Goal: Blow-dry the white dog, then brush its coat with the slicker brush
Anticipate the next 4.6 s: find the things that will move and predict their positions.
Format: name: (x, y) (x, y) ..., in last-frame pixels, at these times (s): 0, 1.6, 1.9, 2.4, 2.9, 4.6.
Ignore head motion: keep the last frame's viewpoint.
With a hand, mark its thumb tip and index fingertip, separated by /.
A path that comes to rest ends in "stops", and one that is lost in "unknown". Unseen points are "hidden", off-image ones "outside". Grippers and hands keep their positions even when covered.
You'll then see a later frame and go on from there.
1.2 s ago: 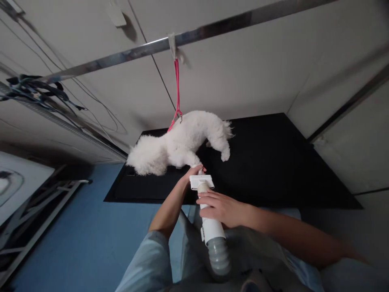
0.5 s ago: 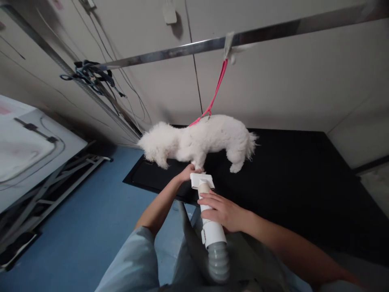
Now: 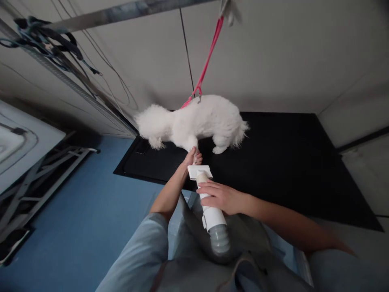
white blow-dryer nozzle with grey hose: (210, 207) (221, 210) (216, 209) (226, 197) (227, 173) (224, 183)
small white fluffy dog: (193, 123) (200, 129) (198, 128) (197, 128) (199, 148) (194, 150)
left hand: (195, 143)/(195, 154) (220, 161)/(217, 163) (219, 155)/(216, 159) (218, 150)/(217, 153) (218, 193)/(215, 191) (214, 204)/(210, 204)
right hand: (207, 205)/(202, 203) (221, 218)/(211, 210) (219, 212)/(208, 207) (224, 199)/(218, 198) (226, 178)/(219, 171) (222, 185)/(217, 179)

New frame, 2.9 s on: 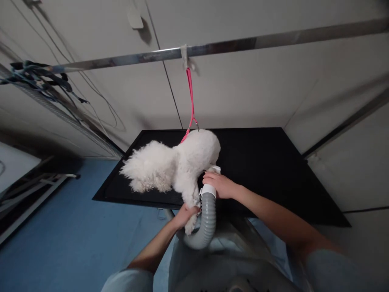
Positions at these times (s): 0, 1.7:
white blow-dryer nozzle with grey hose: (210, 187) (208, 196)
left hand: (202, 208)/(201, 207) (199, 221)/(196, 222)
right hand: (209, 192)/(202, 185) (206, 199)/(200, 194)

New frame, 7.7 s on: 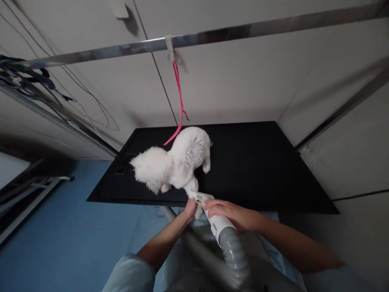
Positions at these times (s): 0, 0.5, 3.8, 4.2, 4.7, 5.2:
white blow-dryer nozzle with grey hose: (218, 221) (224, 229) (235, 190) (260, 202) (281, 225) (270, 219)
small white fluffy dog: (179, 160) (178, 159) (283, 149) (289, 149) (273, 142) (258, 136)
left hand: (202, 197)/(201, 198) (204, 181)/(201, 188) (253, 161)/(252, 160) (259, 175)/(251, 175) unknown
right hand: (217, 235)/(207, 223) (224, 245)/(213, 231) (235, 189)/(230, 188) (258, 206)/(252, 204) (272, 224)/(282, 221) unknown

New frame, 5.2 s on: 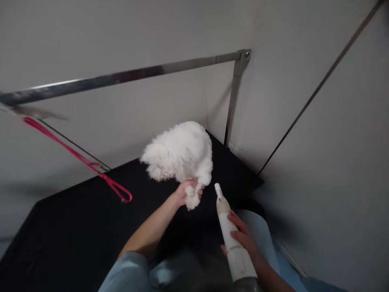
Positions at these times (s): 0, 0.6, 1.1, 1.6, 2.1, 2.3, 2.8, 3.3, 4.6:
white blow-dryer nozzle with grey hose: (215, 230) (188, 240) (170, 233) (192, 199) (180, 227) (185, 236) (165, 228) (187, 192) (183, 180)
small white fluffy dog: (184, 154) (139, 123) (146, 93) (181, 111) (189, 123) (183, 128) (172, 126) (175, 140) (173, 150)
left hand: (196, 179)/(192, 186) (33, 62)/(58, 68) unknown

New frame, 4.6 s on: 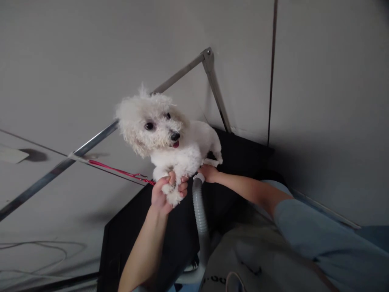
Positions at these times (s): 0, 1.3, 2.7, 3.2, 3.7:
white blow-dryer nozzle with grey hose: (201, 174) (208, 170) (203, 175) (209, 184) (219, 201)
small white fluffy dog: (177, 146) (139, 152) (148, 145) (154, 138) (180, 141)
left hand: (172, 179)/(169, 185) (148, 176)/(152, 171) (165, 162)/(168, 164) (170, 160)/(170, 162) (193, 165)/(194, 169)
right hand: (202, 177)/(198, 173) (211, 174)/(205, 174) (203, 178)/(202, 177) (205, 180)/(201, 181) (218, 206)/(214, 203)

